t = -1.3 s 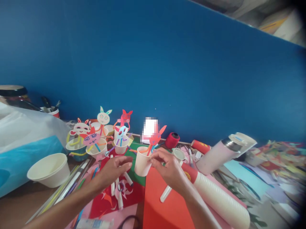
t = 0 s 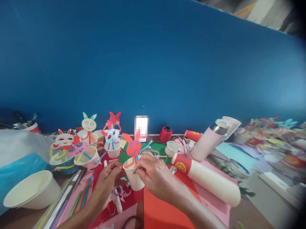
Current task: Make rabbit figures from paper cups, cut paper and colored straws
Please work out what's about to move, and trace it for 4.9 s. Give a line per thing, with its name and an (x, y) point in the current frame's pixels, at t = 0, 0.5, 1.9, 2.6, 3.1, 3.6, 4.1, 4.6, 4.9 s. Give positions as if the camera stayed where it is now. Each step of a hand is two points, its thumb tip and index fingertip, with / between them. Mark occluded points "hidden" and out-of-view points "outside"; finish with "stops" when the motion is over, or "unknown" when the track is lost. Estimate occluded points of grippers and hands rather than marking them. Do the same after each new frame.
white paper cup with orange-red rabbit and straws: (134, 174) (136, 171) (135, 185) (129, 182) (128, 183) (124, 169) (118, 159) (126, 157) (135, 150)
left hand: (125, 166)/(122, 168) (126, 165)/(127, 163) (136, 178)/(134, 167) (137, 190)/(138, 172) (139, 189)/(138, 175) (121, 164)/(118, 149) (109, 157)/(112, 146) (118, 160)/(121, 149) (122, 161)/(127, 157)
right hand: (141, 169)/(138, 175) (143, 164)/(140, 169) (136, 168)/(132, 170) (130, 178)/(126, 180) (128, 178)/(125, 178) (134, 181)/(128, 182) (126, 176)/(132, 160) (127, 171)/(129, 154) (134, 160)/(137, 150)

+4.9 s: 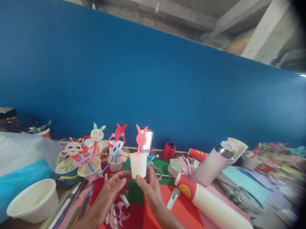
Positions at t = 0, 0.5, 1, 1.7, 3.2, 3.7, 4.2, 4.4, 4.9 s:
white paper cup with orange-red rabbit and straws: (139, 165) (141, 166) (139, 171) (138, 173) (135, 173) stops
left hand: (126, 176)/(130, 173) (118, 171)/(122, 167) (117, 167)/(120, 164) (116, 168)/(119, 169) (116, 167)/(115, 170) (114, 167)/(115, 166) (115, 168)/(116, 164) (115, 169)/(117, 168) (115, 169)/(118, 168)
right hand: (138, 176)/(141, 165) (142, 177)/(144, 166) (142, 184)/(145, 167) (140, 187)/(143, 169) (137, 186)/(141, 170) stops

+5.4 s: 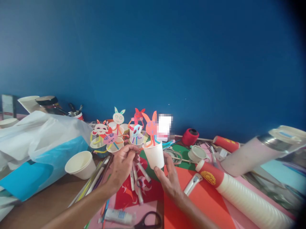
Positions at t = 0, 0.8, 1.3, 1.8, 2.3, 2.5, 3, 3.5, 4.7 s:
left hand: (136, 150)/(138, 151) (135, 149)/(140, 149) (140, 150)/(140, 146) (140, 149)/(141, 149) (139, 149)/(141, 149) (137, 147)/(140, 146) (140, 148)/(141, 149) (139, 148)/(139, 152) (149, 159)/(150, 145)

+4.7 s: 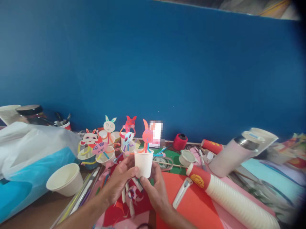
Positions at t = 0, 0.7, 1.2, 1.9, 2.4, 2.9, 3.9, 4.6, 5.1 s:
white paper cup with orange-red rabbit and straws: (143, 163) (139, 163) (152, 176) (153, 178) (153, 178) (153, 178) (151, 177) (144, 169) (141, 167)
left hand: (139, 167)/(140, 153) (136, 165)/(137, 152) (146, 176)/(146, 164) (137, 165)/(138, 167) (138, 165)/(139, 168) (138, 164)/(138, 168) (153, 183)/(151, 168) (144, 174)/(143, 158) (140, 172)/(138, 153)
right hand: (142, 177)/(148, 163) (153, 172)/(147, 170) (157, 192)/(152, 177) (157, 194)/(153, 178) (157, 194)/(152, 179) (157, 194)/(153, 179) (154, 196)/(153, 179) (157, 204)/(153, 209) (147, 213)/(148, 215)

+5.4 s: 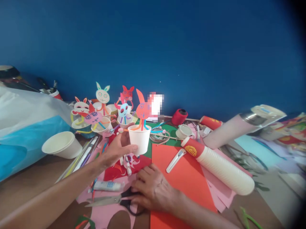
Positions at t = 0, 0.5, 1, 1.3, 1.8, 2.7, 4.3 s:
white paper cup with orange-red rabbit and straws: (140, 140) (141, 142) (141, 144) (141, 144) (143, 147) (126, 127) (141, 145)
white marker with dark blue end: (134, 152) (134, 152) (134, 152) (134, 152) (134, 152) (134, 152) (160, 140)
black-handled scissors: (121, 200) hidden hidden hidden (142, 200) stops
left hand: (138, 145)/(137, 125) (142, 149)/(142, 135) (141, 146)/(138, 130) (141, 146)/(139, 133) (143, 150)/(142, 134) (124, 134)/(128, 121) (139, 147)/(139, 137)
right hand: (130, 203)/(135, 189) (135, 202)/(135, 195) (150, 200)/(144, 204) (155, 191)/(154, 201) (163, 167)/(160, 172) (137, 171)/(133, 157) (171, 135)/(166, 139)

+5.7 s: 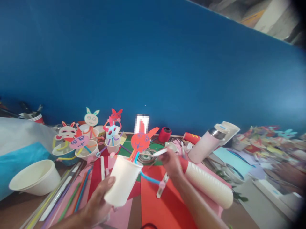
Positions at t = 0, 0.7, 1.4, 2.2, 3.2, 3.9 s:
white paper cup with orange-red rabbit and straws: (122, 181) (136, 173) (138, 180) (140, 178) (139, 183) (138, 183)
white marker with dark blue end: (162, 152) (184, 150) (142, 171) (143, 170) (137, 176) (141, 181)
left hand: (117, 175)/(124, 183) (138, 176)/(139, 164) (141, 182)/(134, 154) (132, 169)/(135, 164) (132, 168)/(134, 169) (132, 170)/(133, 171)
right hand: (164, 151)/(159, 157) (183, 149)/(185, 150) (141, 177)/(134, 166) (144, 173)/(135, 166) (137, 177)/(129, 169) (137, 181)/(133, 176)

